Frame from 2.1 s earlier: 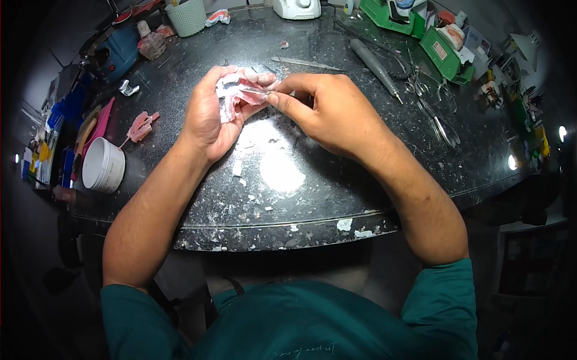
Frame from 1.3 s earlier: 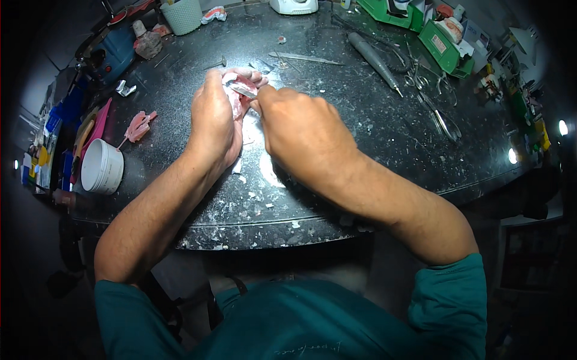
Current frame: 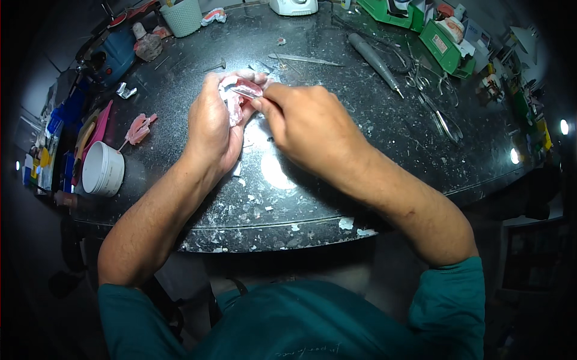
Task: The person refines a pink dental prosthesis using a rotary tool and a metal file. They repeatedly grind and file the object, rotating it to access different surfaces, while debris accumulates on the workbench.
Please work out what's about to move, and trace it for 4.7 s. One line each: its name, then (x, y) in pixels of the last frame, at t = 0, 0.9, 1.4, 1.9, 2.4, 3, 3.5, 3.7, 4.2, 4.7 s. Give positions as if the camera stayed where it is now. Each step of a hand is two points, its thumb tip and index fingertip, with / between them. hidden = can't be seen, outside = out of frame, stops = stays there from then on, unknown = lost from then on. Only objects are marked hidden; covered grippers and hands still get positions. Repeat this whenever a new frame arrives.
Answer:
pink dental prosthesis with white plaster: (237, 94) (205, 69) (236, 93) (235, 88) (243, 96) (252, 97) stops
wooden-handled metal knife tool: (248, 97) (278, 69) (327, 82) (327, 82) hidden hidden hidden hidden hidden hidden
grey corded rotary handpiece: (373, 60) (373, 60) (360, 43) (376, 30) (323, 98) (303, 103) (306, 102) (307, 102) stops
left hand: (221, 72)/(250, 73) (193, 45)/(227, 52) (215, 56)/(252, 73) (220, 61)/(255, 69) (234, 49)/(251, 79) (254, 57)/(260, 89) (253, 58)/(261, 91) (248, 58)/(260, 92) (240, 59)/(257, 88) (233, 60)/(254, 84)
right hand: (266, 104)/(274, 106) (290, 75)/(296, 88) (349, 57)/(364, 49) (375, 19)/(371, 40) (271, 107)/(273, 90) (264, 112)/(270, 98) (265, 109)/(275, 101) (265, 110)/(276, 101) stops

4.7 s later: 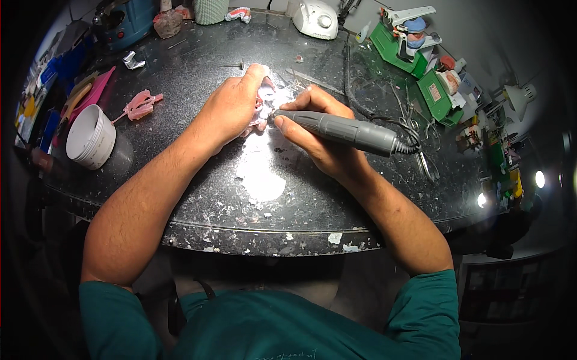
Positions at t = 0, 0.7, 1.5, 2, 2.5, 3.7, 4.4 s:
pink dental prosthesis with white plaster: (266, 101) (267, 101) (267, 101) (265, 102) (260, 101) (291, 74) (292, 83)
grey corded rotary handpiece: (341, 130) (338, 128) (339, 128) (341, 128) (347, 124) (376, 133) (373, 134)
left hand: (260, 64)/(267, 93) (265, 67)/(268, 97) (263, 70)/(267, 97) (262, 64)/(267, 94) (261, 54)/(268, 89) (281, 69)/(295, 55) (292, 87)/(291, 63)
right hand: (279, 125)/(291, 117) (278, 122)/(286, 115) (279, 124)/(288, 116) (281, 123)/(289, 117) (286, 116)/(296, 111) (311, 93)/(323, 76) (305, 94)/(321, 78)

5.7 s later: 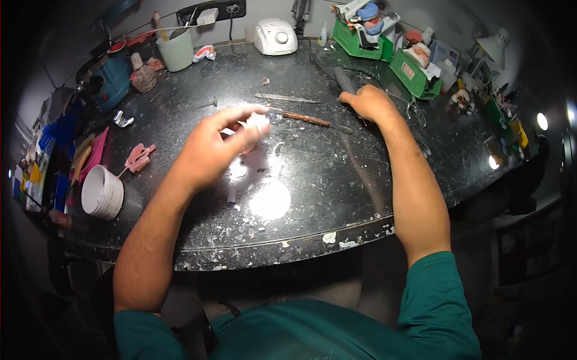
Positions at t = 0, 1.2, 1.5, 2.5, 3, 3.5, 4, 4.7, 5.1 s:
pink dental prosthesis with white plaster: (255, 124) (227, 126) (231, 133) (221, 115) (223, 114) (222, 112) (225, 113) (243, 130) (239, 133)
wooden-handled metal knife tool: (307, 119) (254, 123) (255, 129) (265, 112) (283, 121) (298, 131) stops
grey corded rotary handpiece: (344, 83) (340, 95) (340, 95) (340, 95) (340, 95) (340, 92) (348, 60) (315, 146) (316, 148)
left hand: (255, 123)/(262, 115) (220, 98)/(237, 126) (229, 97)/(240, 128) (203, 97)/(240, 100) (205, 85)/(240, 92) (203, 83)/(239, 94) (208, 86)/(243, 97) (237, 102)/(269, 105) (235, 105)/(261, 109)
right hand: (343, 100)/(359, 101) (283, 128)/(269, 118) (285, 132)/(274, 127) (274, 116)/(274, 111) (287, 129)/(293, 118) (348, 111)/(370, 111) (336, 65)/(330, 69) (262, 141)/(267, 122) (261, 141)/(265, 121)

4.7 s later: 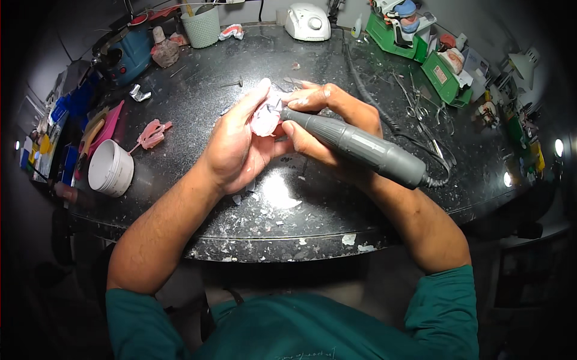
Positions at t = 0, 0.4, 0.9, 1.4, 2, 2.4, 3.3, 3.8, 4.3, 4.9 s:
pink dental prosthesis with white plaster: (268, 115) (263, 118) (257, 91) (263, 68) (275, 74) (274, 75) (276, 79) (275, 78) (270, 77) (270, 76)
grey corded rotary handpiece: (355, 144) (355, 146) (383, 130) (396, 126) (390, 138) (377, 138) (386, 142) (390, 142) (391, 146) (395, 144)
left hand: (264, 84)/(298, 91) (261, 88)/(289, 95) (240, 80)/(267, 84) (241, 72)/(262, 71) (272, 92)/(268, 61) (274, 92)/(270, 63) (273, 96)/(266, 71) (276, 93)/(268, 68) (272, 91)/(265, 69) (272, 95)/(268, 66)
right hand: (289, 129)/(296, 110) (287, 129)/(293, 108) (310, 102)/(324, 85) (317, 97)/(329, 79) (302, 110)/(316, 87) (302, 108)/(314, 87) (302, 114)/(315, 92) (307, 113)/(318, 94) stops

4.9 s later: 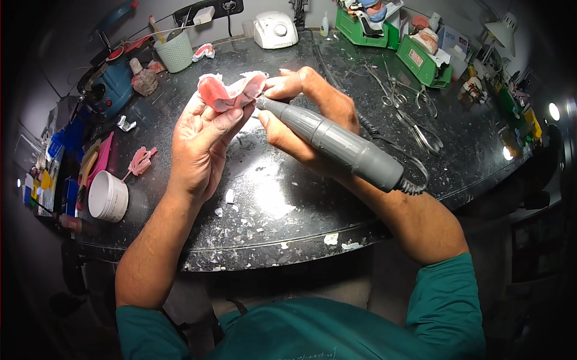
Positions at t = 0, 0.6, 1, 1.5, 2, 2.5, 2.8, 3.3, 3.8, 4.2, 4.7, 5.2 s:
pink dental prosthesis with white plaster: (231, 93) (237, 94) (238, 93) (239, 92) (238, 93) (237, 96) (237, 97) (255, 127) (213, 101) (199, 104) (192, 113) (209, 121)
wooden-handled metal knife tool: (299, 126) (299, 126) (299, 126) (299, 126) (299, 126) (299, 126) (299, 126) (299, 126) (299, 126) (299, 126) (263, 79) (229, 108)
grey corded rotary handpiece: (332, 140) (329, 136) (330, 133) (327, 131) (326, 130) (330, 133) (329, 134) (374, 46) (346, 84) (350, 88) stops
left hand: (235, 110)/(229, 83) (240, 111)/(234, 83) (240, 110)/(238, 88) (241, 111)/(241, 87) (240, 109)/(239, 89) (241, 112)/(234, 82) (240, 113)/(234, 83) (238, 146)/(245, 125) (224, 113)/(225, 93) (216, 110)/(217, 76) (171, 87)/(208, 87) (193, 91)/(223, 91)
right hand: (269, 120)/(274, 100) (264, 119)/(274, 98) (261, 120)/(275, 97) (264, 116)/(274, 98) (266, 117)/(276, 99) (265, 119)/(277, 100) (265, 121)/(275, 101) (333, 56)/(339, 70) (344, 97)/(363, 100) (324, 89)/(346, 86) (281, 93)/(268, 72) (278, 131)/(244, 110)

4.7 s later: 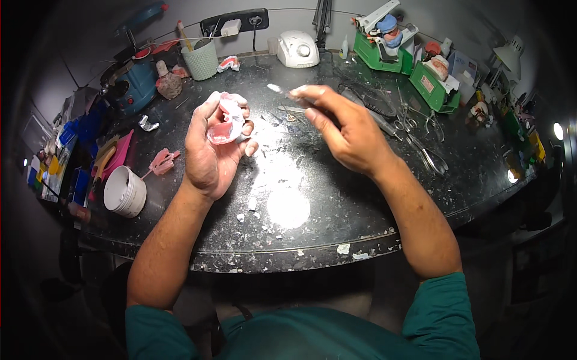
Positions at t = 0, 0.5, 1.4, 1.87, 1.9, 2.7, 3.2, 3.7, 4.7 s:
pink dental prosthesis with white plaster: (226, 121) (241, 131) (257, 141) (251, 127) (251, 127) (257, 129) (247, 131) (250, 137) (252, 134)
wooden-handled metal knife tool: (296, 98) (261, 121) (267, 143) (272, 138) (272, 138) (280, 143) (286, 116) (271, 134) (275, 140)
left hand: (209, 94)/(243, 99) (229, 101)/(257, 104) (249, 114)/(262, 124) (259, 122)/(264, 126) (259, 123)/(264, 126) (271, 127)/(262, 122) (234, 102)/(271, 114) (243, 111)/(275, 117) (242, 112)/(261, 111)
right hand: (310, 112)/(300, 93) (303, 147)/(275, 124) (287, 158)/(283, 140) (295, 150)/(275, 133) (295, 150)/(275, 133) (284, 146)/(271, 135) (298, 124)/(280, 103) (302, 151)/(289, 134) (280, 149)/(266, 140)

